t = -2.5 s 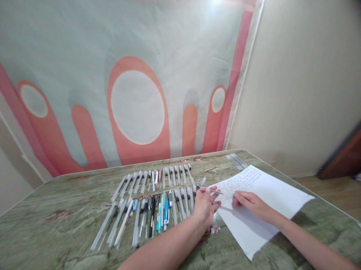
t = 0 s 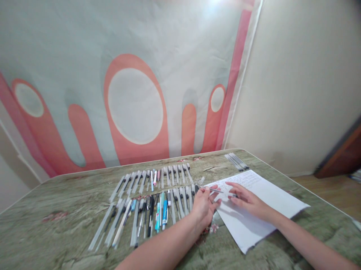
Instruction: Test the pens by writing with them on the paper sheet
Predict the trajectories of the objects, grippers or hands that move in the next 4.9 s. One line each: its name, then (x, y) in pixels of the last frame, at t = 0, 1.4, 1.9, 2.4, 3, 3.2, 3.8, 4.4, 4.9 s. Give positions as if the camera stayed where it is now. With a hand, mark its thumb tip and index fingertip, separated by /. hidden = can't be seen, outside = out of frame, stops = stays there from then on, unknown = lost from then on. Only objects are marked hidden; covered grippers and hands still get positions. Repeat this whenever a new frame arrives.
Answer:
clear pen with black end: (218, 191) (248, 188) (247, 188) (247, 188) (225, 169) (210, 174) (211, 184) (211, 184) (208, 186)
left hand: (209, 186)/(209, 189) (255, 248)/(249, 229) (254, 248)/(250, 228) (254, 249)/(250, 229) outside/(260, 243) outside/(260, 245) (224, 219)/(217, 207) (225, 237)/(218, 221) (224, 238)/(216, 221)
right hand: (234, 199)/(227, 184) (234, 191)/(237, 196) (234, 193)/(236, 197) (234, 193)/(238, 198) (217, 169)/(214, 169) (201, 178)/(198, 174) (201, 184)/(198, 181) stops

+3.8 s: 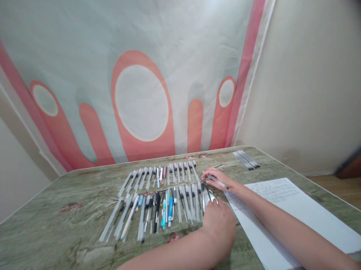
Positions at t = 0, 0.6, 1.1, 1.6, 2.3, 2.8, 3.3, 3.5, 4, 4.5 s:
clear pen with black end: (218, 182) (219, 183) (215, 184) (225, 170) (225, 171) (224, 172) (224, 173) (230, 165) stops
left hand: (232, 220)/(225, 207) (233, 239)/(226, 221) (232, 240)/(224, 221) (211, 173)/(214, 176) (207, 168)/(208, 172) (206, 167)/(207, 170) (206, 167)/(207, 171) (205, 165)/(207, 166) stops
right hand: (208, 182)/(204, 179) (207, 182)/(204, 179) (207, 181)/(203, 179) (211, 166)/(210, 161) (210, 168)/(209, 161) (210, 167)/(210, 160) (209, 168)/(209, 160) (215, 162)/(208, 155) (215, 163)/(213, 164) (215, 163)/(213, 164)

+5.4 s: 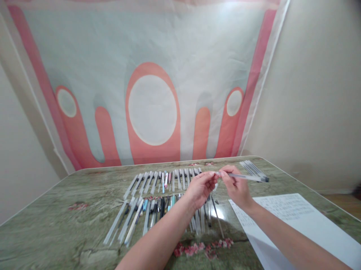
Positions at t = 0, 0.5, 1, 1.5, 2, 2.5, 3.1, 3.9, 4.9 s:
clear pen with black end: (243, 176) (239, 173) (237, 171) (224, 188) (227, 183) (226, 189) (223, 192) (226, 195) (211, 182)
translucent pen cap: (215, 187) (215, 187) (215, 187) (216, 186) (213, 176) (206, 174) (206, 176) (209, 177) (199, 172)
left hand: (213, 173)/(215, 175) (214, 174)/(215, 174) (212, 176)/(210, 172) (208, 176)/(204, 171) (209, 175)/(207, 176) (203, 172)/(201, 171) (205, 173)/(202, 171) (207, 173)/(207, 171) (204, 174)/(195, 167)
right hand: (223, 173)/(221, 175) (222, 171)/(220, 173) (224, 169)/(219, 168) (217, 188)/(214, 179) (215, 180)/(213, 170) (218, 184)/(210, 177) (216, 188)/(213, 187) stops

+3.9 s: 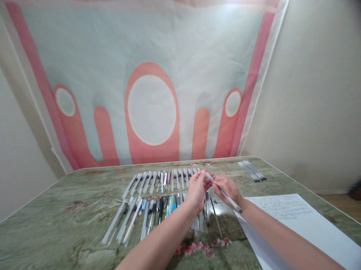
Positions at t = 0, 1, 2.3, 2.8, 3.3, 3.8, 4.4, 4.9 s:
white paper sheet with handwriting: (296, 232) (296, 232) (296, 232) (296, 232) (296, 232) (286, 237) (291, 240) (307, 234)
clear pen with black end: (225, 194) (210, 182) (243, 167) (245, 169) (247, 172) stops
translucent pen cap: (208, 176) (198, 171) hidden hidden hidden hidden hidden hidden
left hand: (206, 172)/(206, 171) (203, 174)/(195, 167) outside/(259, 246) (262, 259)/(253, 240) (212, 203)/(212, 202) (242, 231)/(238, 222) outside/(269, 251) (238, 227)/(231, 214)
right hand: (215, 187)/(214, 187) (215, 187)/(213, 187) (250, 173)/(249, 175) (244, 172)/(244, 170) (225, 187)/(230, 190) (229, 177)/(234, 183) (233, 169)/(238, 174) (221, 186)/(224, 188)

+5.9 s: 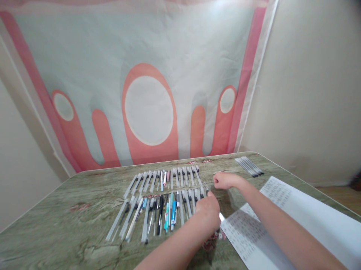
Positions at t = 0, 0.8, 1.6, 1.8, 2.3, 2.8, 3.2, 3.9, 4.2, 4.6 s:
clear pen with black grip: hidden (211, 181) (202, 171) (206, 173) stops
thin pen ink refill: hidden (215, 173) (206, 168) (222, 151) (222, 150) (221, 151) hidden hidden hidden hidden
left hand: (214, 221)/(212, 198) (210, 195)/(210, 195) (202, 180)/(206, 179) stops
right hand: (219, 187)/(219, 190) (215, 168)/(215, 172) (210, 162)/(210, 165) (228, 146)/(226, 149) (228, 145)/(226, 148) (228, 145)/(225, 148) (216, 156)/(214, 161) (220, 153)/(218, 152) (218, 156)/(217, 154) (219, 153)/(217, 152)

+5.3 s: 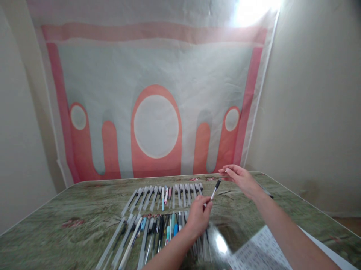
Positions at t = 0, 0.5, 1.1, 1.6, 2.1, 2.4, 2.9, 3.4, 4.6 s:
clear pen with black grip: (214, 193) (214, 192) (213, 192) (214, 192) (214, 192) (214, 191) (214, 192) (213, 192) (234, 175)
right hand: (227, 170)/(224, 169) (222, 174)/(217, 168) (222, 174)/(216, 170) (220, 175)/(217, 171) (219, 176)/(215, 176) (220, 174)/(214, 174) (219, 175)/(215, 178) (218, 176)/(212, 177) (227, 176)/(224, 173)

